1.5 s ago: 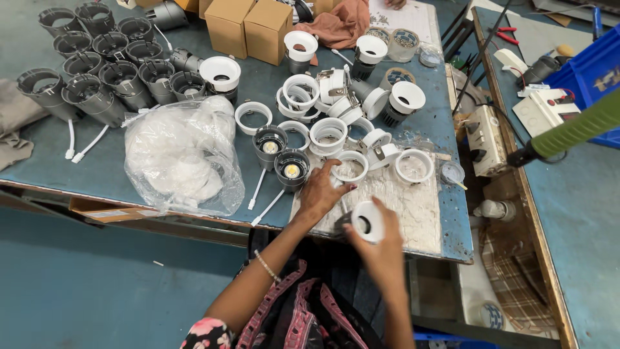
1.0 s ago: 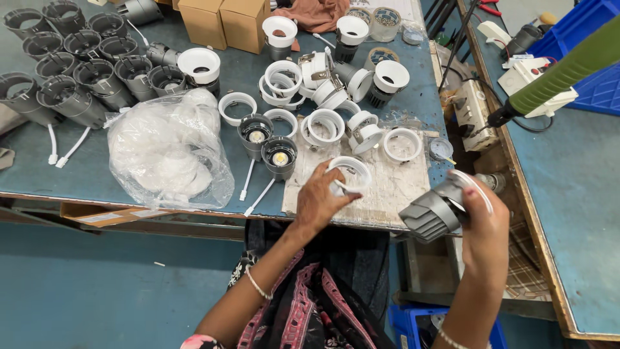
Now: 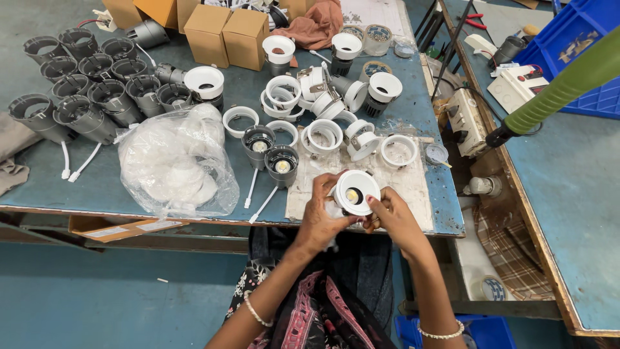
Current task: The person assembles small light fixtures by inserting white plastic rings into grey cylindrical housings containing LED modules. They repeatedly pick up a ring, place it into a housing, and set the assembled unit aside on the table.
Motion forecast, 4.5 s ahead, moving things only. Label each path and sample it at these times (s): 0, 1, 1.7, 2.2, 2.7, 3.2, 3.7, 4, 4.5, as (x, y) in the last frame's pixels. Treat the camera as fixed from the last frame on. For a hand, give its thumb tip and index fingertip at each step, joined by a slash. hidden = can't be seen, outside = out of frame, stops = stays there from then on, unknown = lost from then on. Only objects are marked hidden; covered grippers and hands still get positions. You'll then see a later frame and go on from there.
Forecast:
grey light housing with white reflector: (356, 196) (349, 218) (348, 222) (342, 211) (318, 76) (244, 66) (239, 68) stops
white trim ring with spring clips: (355, 197) (351, 225) (349, 231) (342, 219) (326, 72) (242, 58) stops
grey LED housing with white wire: (282, 165) (282, 165) (282, 165) (282, 165) (282, 165) (282, 165) (282, 161) (292, 163) (348, 174)
left hand: (362, 220)/(336, 177) (338, 218)/(327, 215) (337, 230)/(328, 223) (335, 211)/(328, 207) (313, 195)/(306, 198) (312, 199)/(305, 205) (274, 191)/(276, 196) (213, 156)/(213, 160) (223, 192)/(202, 175)
right hand: (368, 198)/(370, 204) (364, 224)/(371, 225) (361, 235)/(367, 236) (357, 218)/(370, 228) (350, 67)/(364, 86) (252, 53)/(250, 59) (282, 173)/(277, 130) (287, 183)/(301, 146) (351, 186)/(371, 153)

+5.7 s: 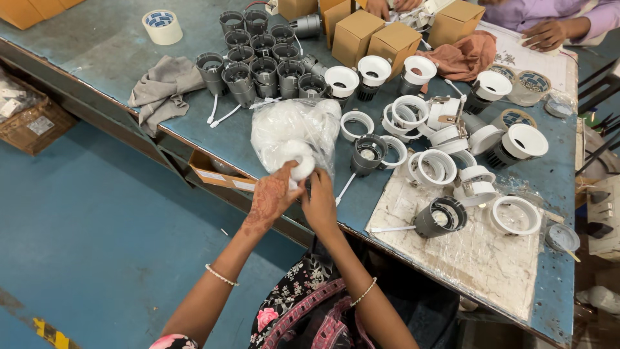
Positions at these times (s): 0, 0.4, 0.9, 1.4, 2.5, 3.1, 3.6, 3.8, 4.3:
white reflector cone: (299, 163) (311, 188) (371, 261) (371, 275) (364, 280) (392, 276) (396, 280) (401, 288) (443, 291)
small clear plastic wrapper: (296, 173) (294, 222) (359, 280) (345, 292) (374, 303) (379, 291) (378, 288) (372, 284) (342, 277)
left hand: (302, 184)/(295, 163) (294, 185)/(301, 186) (369, 257)/(363, 253) (353, 269)/(376, 261) (350, 290)/(346, 275) (386, 266)/(379, 264) (386, 267)/(386, 261) (366, 261)/(372, 238) (360, 244)/(367, 234)
right hand: (302, 185)/(308, 171) (336, 195)/(329, 186) (385, 267)/(395, 258) (416, 281)/(437, 277) (417, 314)/(415, 328) (404, 292)/(419, 262) (392, 292)/(409, 261) (395, 282)/(409, 261) (449, 290)/(444, 272)

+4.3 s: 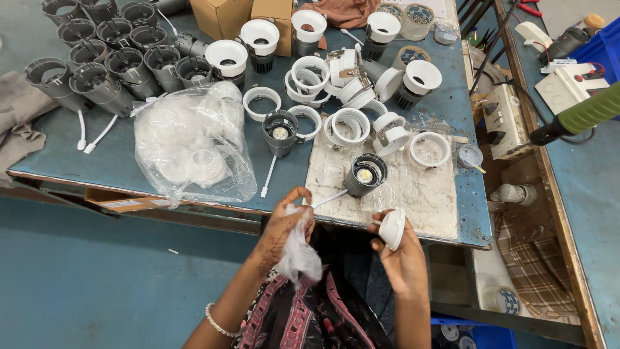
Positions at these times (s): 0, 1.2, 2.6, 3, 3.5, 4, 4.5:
grey LED housing with white wire: (365, 174) (364, 184) (364, 188) (367, 187) (366, 188) (368, 192) (365, 194)
white reflector cone: (391, 229) (410, 222) (403, 235) (406, 236) (404, 234) (403, 232) (413, 210)
small clear plastic wrapper: (298, 252) (324, 233) (328, 231) (340, 235) (337, 238) (342, 249) (325, 240)
left hand: (306, 215)/(310, 202) (366, 213)/(350, 173) (366, 215)/(360, 175) (376, 215)/(352, 177) (371, 215)/(358, 177) (379, 226)/(353, 180) (366, 227)/(356, 178)
right hand: (395, 226)/(388, 212) (440, 230)/(408, 196) (422, 245)/(403, 212) (425, 242)/(404, 213) (424, 238)/(402, 213) (423, 236)/(402, 212) (423, 222)/(416, 189)

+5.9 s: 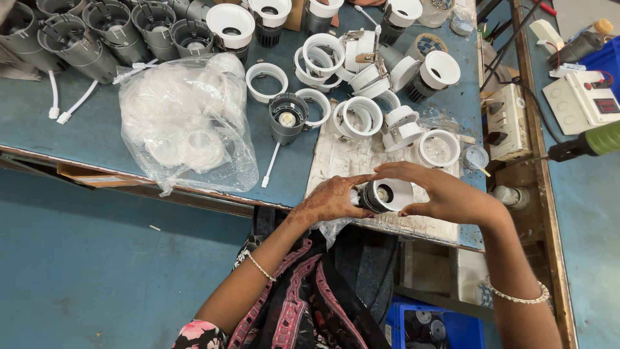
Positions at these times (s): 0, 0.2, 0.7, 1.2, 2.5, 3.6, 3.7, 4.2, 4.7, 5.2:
grey LED housing with white wire: (370, 197) (370, 197) (368, 197) (370, 193) (379, 192) (398, 194) (381, 191) (346, 191) (339, 191) (338, 193)
white reflector cone: (393, 194) (394, 195) (390, 194) (387, 191) (382, 188) (410, 220) (403, 214) (375, 200) (345, 190) (346, 182)
small clear plastic wrapper: (332, 230) (332, 230) (332, 231) (333, 228) (319, 126) (319, 211) (322, 219) (320, 233) (311, 228) (301, 214)
white trim ring with spring clips: (361, 117) (361, 117) (361, 117) (361, 117) (353, 120) (346, 170) (343, 177) (330, 187) (333, 200) (335, 204)
left hand: (371, 222)/(373, 176) (372, 222)/(373, 177) (370, 222)/(370, 180) (373, 219)/(368, 175) (339, 125)/(331, 108) (335, 164)/(338, 138) (337, 172)/(337, 147) (322, 180)/(325, 157) (322, 180)/(319, 178) (321, 170)/(315, 185)
right hand: (400, 216)/(376, 171) (401, 217)/(375, 172) (398, 217)/(369, 176) (385, 216)/(373, 171) (359, 187)/(381, 168) (436, 209)/(423, 187) (412, 204)/(408, 184) (354, 194)/(382, 177) (324, 200)/(343, 168) (374, 184)/(356, 190)

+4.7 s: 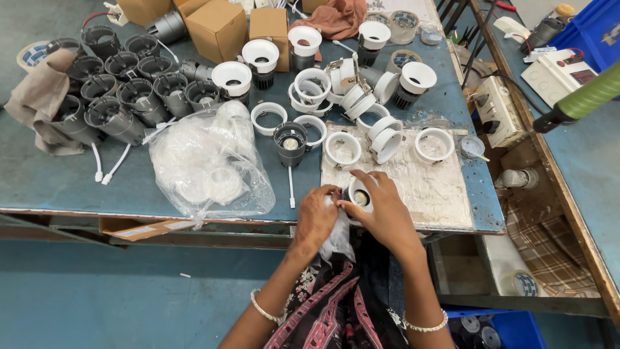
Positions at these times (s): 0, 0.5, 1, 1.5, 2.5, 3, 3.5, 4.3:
white reflector cone: (362, 194) (361, 190) (361, 190) (363, 187) (355, 165) (364, 183) (364, 189) (364, 190)
small clear plastic wrapper: (337, 238) (325, 228) (329, 220) (324, 206) (316, 176) (319, 232) (322, 230) (332, 235)
white trim ring with spring clips: (353, 204) (355, 209) (360, 202) (362, 193) (354, 177) (363, 190) (363, 195) (365, 196)
left hand: (339, 191)/(336, 191) (336, 182)/(333, 199) (346, 182)/(339, 188) (347, 176)/(338, 182) (340, 155)/(343, 158) (352, 218)/(343, 173) (350, 221)/(356, 185) (352, 193)/(346, 197)
right hand: (345, 207)/(356, 174) (388, 185)/(373, 196) (380, 188)/(378, 195) (378, 188)/(380, 190) (369, 186)/(370, 162) (350, 204)/(376, 162) (360, 219)/(365, 166) (379, 189)/(375, 182)

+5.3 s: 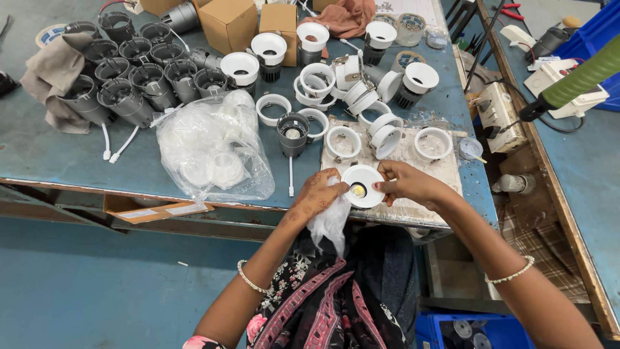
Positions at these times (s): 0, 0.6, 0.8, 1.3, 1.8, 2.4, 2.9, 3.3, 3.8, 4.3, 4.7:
grey LED housing with white wire: (358, 191) (359, 208) (358, 204) (366, 205) (364, 201) (358, 113) (372, 44) (367, 59) (303, 68) (289, 81) (288, 94)
grey LED housing with white wire: (293, 134) (293, 134) (293, 134) (293, 134) (293, 134) (293, 134) (296, 131) (306, 148) (312, 149) stops
white reflector cone: (362, 185) (363, 210) (362, 205) (370, 204) (376, 196) (374, 107) (395, 30) (392, 42) (306, 61) (290, 73) (291, 81)
small clear plastic wrapper: (329, 222) (338, 238) (333, 238) (345, 244) (325, 223) (300, 213) (297, 183) (286, 193) (284, 180) stops
white trim ring with spring clips: (362, 188) (363, 212) (362, 207) (370, 206) (375, 197) (372, 108) (391, 32) (389, 43) (305, 62) (290, 75) (292, 83)
white plastic ring: (272, 110) (272, 110) (272, 110) (272, 110) (272, 110) (272, 110) (272, 110) (272, 110) (272, 110) (282, 110) (285, 132)
left hand: (348, 186)/(340, 184) (349, 201)/(344, 186) (344, 197)/(338, 187) (353, 204)/(344, 203) (343, 183)/(335, 184) (320, 182)/(313, 184) (312, 146)/(280, 126) (315, 165)/(297, 139) (289, 142)/(287, 129) (292, 145)/(282, 120) (289, 148)/(289, 144)
right hand: (374, 187)/(380, 186) (369, 201)/(379, 193) (371, 194)/(379, 191) (383, 208)/(389, 203) (379, 190)/(383, 201) (378, 98)/(377, 104) (400, 23)/(393, 39) (395, 38)/(387, 53) (306, 52)/(312, 51) (284, 62)/(293, 67) (284, 80)/(298, 84)

